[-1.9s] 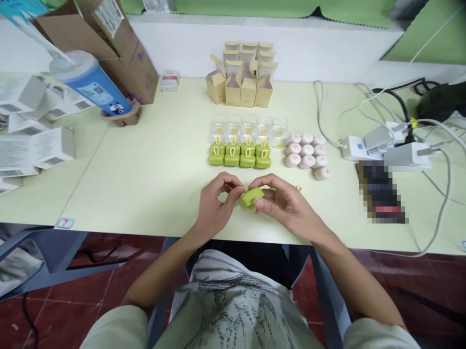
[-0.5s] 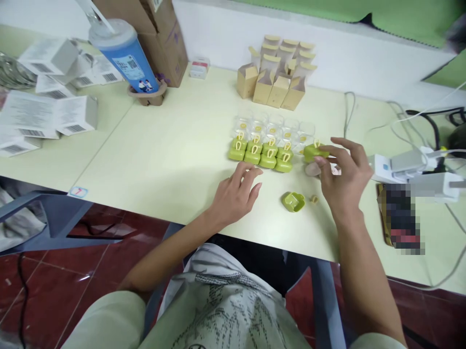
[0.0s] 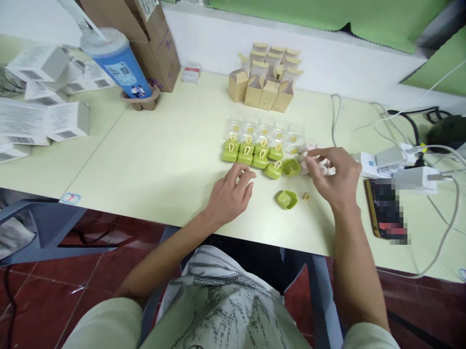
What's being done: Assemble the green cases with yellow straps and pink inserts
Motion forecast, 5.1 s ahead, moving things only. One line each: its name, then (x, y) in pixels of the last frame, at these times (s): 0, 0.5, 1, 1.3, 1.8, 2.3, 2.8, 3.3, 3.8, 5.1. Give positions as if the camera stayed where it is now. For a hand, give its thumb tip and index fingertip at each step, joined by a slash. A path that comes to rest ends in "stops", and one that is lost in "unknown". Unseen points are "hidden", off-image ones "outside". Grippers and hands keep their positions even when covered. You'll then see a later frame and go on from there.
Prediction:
green case with yellow strap: (291, 167) (289, 163) (307, 153) (307, 151) (292, 179) (293, 182) (294, 156) (292, 155) (292, 152) hidden
left hand: (251, 183)/(255, 177) (273, 169)/(273, 170) (276, 168)/(277, 165) (258, 150)/(256, 146) (228, 137)/(225, 142) (229, 140)/(227, 146) (230, 143)/(227, 148) (230, 146)/(228, 150) (223, 141)/(223, 142) (232, 146)/(229, 141)
right hand: (306, 158)/(306, 157) (290, 167)/(287, 163) (308, 158)/(301, 159) (302, 159)/(314, 137) (306, 156)/(302, 154) (297, 185)/(291, 179) (302, 150)/(292, 155) (295, 160)/(291, 152) (295, 158)/(290, 152) (271, 164)/(263, 161)

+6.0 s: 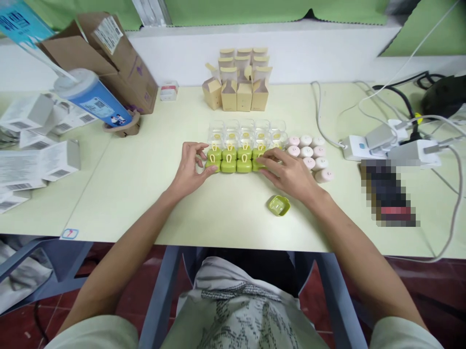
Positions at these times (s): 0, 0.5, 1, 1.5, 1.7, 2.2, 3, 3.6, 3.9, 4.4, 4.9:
green case shell: (278, 205) (278, 205) (278, 205) (260, 203) (255, 202) (256, 204) (257, 208) (263, 218) (263, 217) (263, 213) (259, 215)
small yellow strap: (298, 194) (298, 194) (298, 194) (284, 205) (261, 203) hidden hidden hidden hidden hidden (253, 206)
left hand: (218, 168)/(209, 146) (219, 169)/(208, 147) (247, 197)/(248, 178) (266, 212)/(263, 207) (260, 208)/(262, 194) (258, 208)/(262, 187) (265, 212)/(269, 197) (264, 216)/(276, 212) (265, 221)/(274, 224) (259, 197)/(253, 206) (256, 194)/(247, 211)
right hand: (262, 168)/(255, 163) (281, 154)/(272, 151) (303, 192)/(296, 186) (286, 205)/(282, 203) (268, 209)/(261, 208) (265, 211)/(250, 209) (268, 205)/(256, 212) (272, 204)/(264, 196) (273, 207)/(256, 198) (264, 206)/(259, 203) (258, 210)/(256, 207)

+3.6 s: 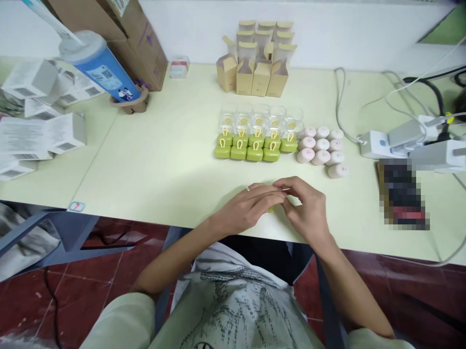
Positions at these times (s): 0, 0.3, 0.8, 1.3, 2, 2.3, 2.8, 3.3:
green case shell: (272, 207) (271, 205) (270, 202) (267, 205) (260, 200) (293, 168) (289, 158) (287, 155)
small yellow strap: hidden hidden hidden (262, 195) (259, 189) (294, 161) (291, 152) (289, 148)
left hand: (273, 205)/(287, 201) (273, 211)/(282, 214) (271, 185)/(262, 194) (268, 181)/(256, 199) (268, 177)/(252, 194) (245, 167)/(241, 167) (243, 169)/(242, 166) (242, 171)/(244, 168)
right hand: (281, 195)/(274, 185) (281, 198)/(265, 187) (274, 195)/(270, 191) (267, 199)/(267, 195) (268, 199)/(267, 194) (292, 177)/(292, 170) (298, 164)/(291, 158) (294, 164)/(291, 166)

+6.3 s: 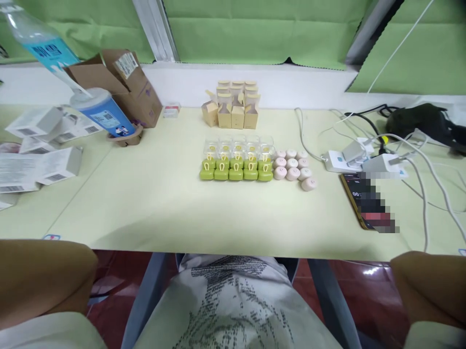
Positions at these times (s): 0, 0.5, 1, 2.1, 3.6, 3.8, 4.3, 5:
green case with yellow strap: (209, 164) (209, 164) (209, 164) (209, 164) (209, 164) (209, 164) (211, 163) (209, 193)

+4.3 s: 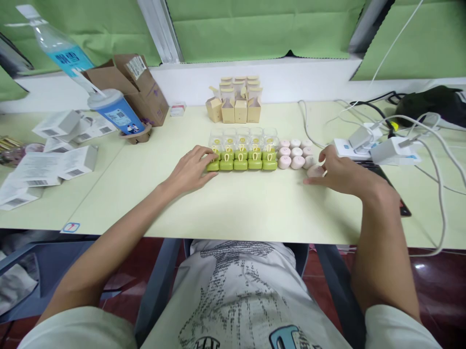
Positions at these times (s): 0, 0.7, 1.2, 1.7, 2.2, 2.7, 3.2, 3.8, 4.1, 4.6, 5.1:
green case with yellow strap: (213, 166) hidden hidden hidden hidden hidden (210, 184) stops
green case with yellow strap: (216, 155) (214, 181) (220, 173) (240, 164) (244, 169) (240, 170) (246, 163) (237, 168) (246, 168) (251, 172) (254, 172)
pink rounded insert: (315, 172) (313, 173) (324, 168) (262, 157) (258, 167) (251, 167) (259, 159) (245, 166) (247, 168) (250, 173) (252, 172)
left hand: (216, 172)/(218, 158) (208, 179)/(217, 174) (211, 169)/(230, 161) (249, 177)/(241, 149) (256, 180)/(257, 157) (264, 188)/(250, 158) (267, 174)/(255, 156) (269, 187)/(251, 165) (269, 188)/(256, 169) (264, 179)/(269, 171) (267, 183)/(275, 171)
right hand: (305, 176)/(319, 163) (307, 173)/(320, 161) (319, 168)/(311, 160) (266, 169)/(260, 148) (266, 173)/(257, 159) (256, 175)/(249, 155) (262, 166)/(255, 147) (255, 181)/(262, 162) (258, 179)/(262, 169) (261, 181)/(266, 176) (262, 182)/(269, 176)

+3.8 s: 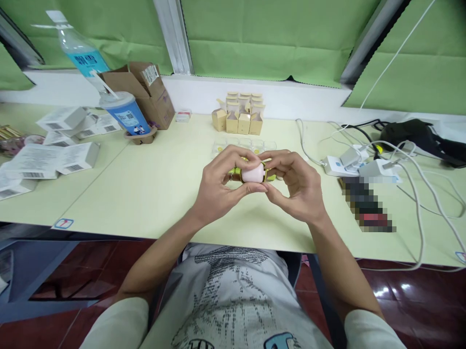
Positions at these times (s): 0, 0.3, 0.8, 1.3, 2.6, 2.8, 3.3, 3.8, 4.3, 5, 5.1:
green case with yellow strap: (243, 174) (252, 175) (256, 180) (258, 179) hidden hidden (261, 169) (265, 164) (279, 154) (216, 165) (205, 159)
pink rounded insert: (253, 174) (254, 175) (256, 180) (259, 179) (255, 177) (258, 179) (261, 180) (250, 164) (266, 154) (279, 166) (278, 167)
left hand: (274, 194)/(258, 173) (274, 195)/(261, 177) (268, 187)/(274, 180) (271, 191)/(280, 180) (267, 182)/(270, 169) (266, 180)/(273, 172) (268, 184)/(276, 172) (264, 188)/(257, 154) (268, 184)/(267, 167) (227, 172)/(217, 162) (215, 168)/(205, 160)
right hand: (260, 188)/(267, 171) (261, 186)/(266, 178) (264, 188)/(270, 184) (266, 189)/(272, 184) (265, 172)/(253, 159) (270, 171)/(253, 157) (273, 173)/(254, 161) (261, 181)/(260, 149) (267, 169)/(277, 145) (273, 163)/(273, 170) (274, 162)/(274, 170)

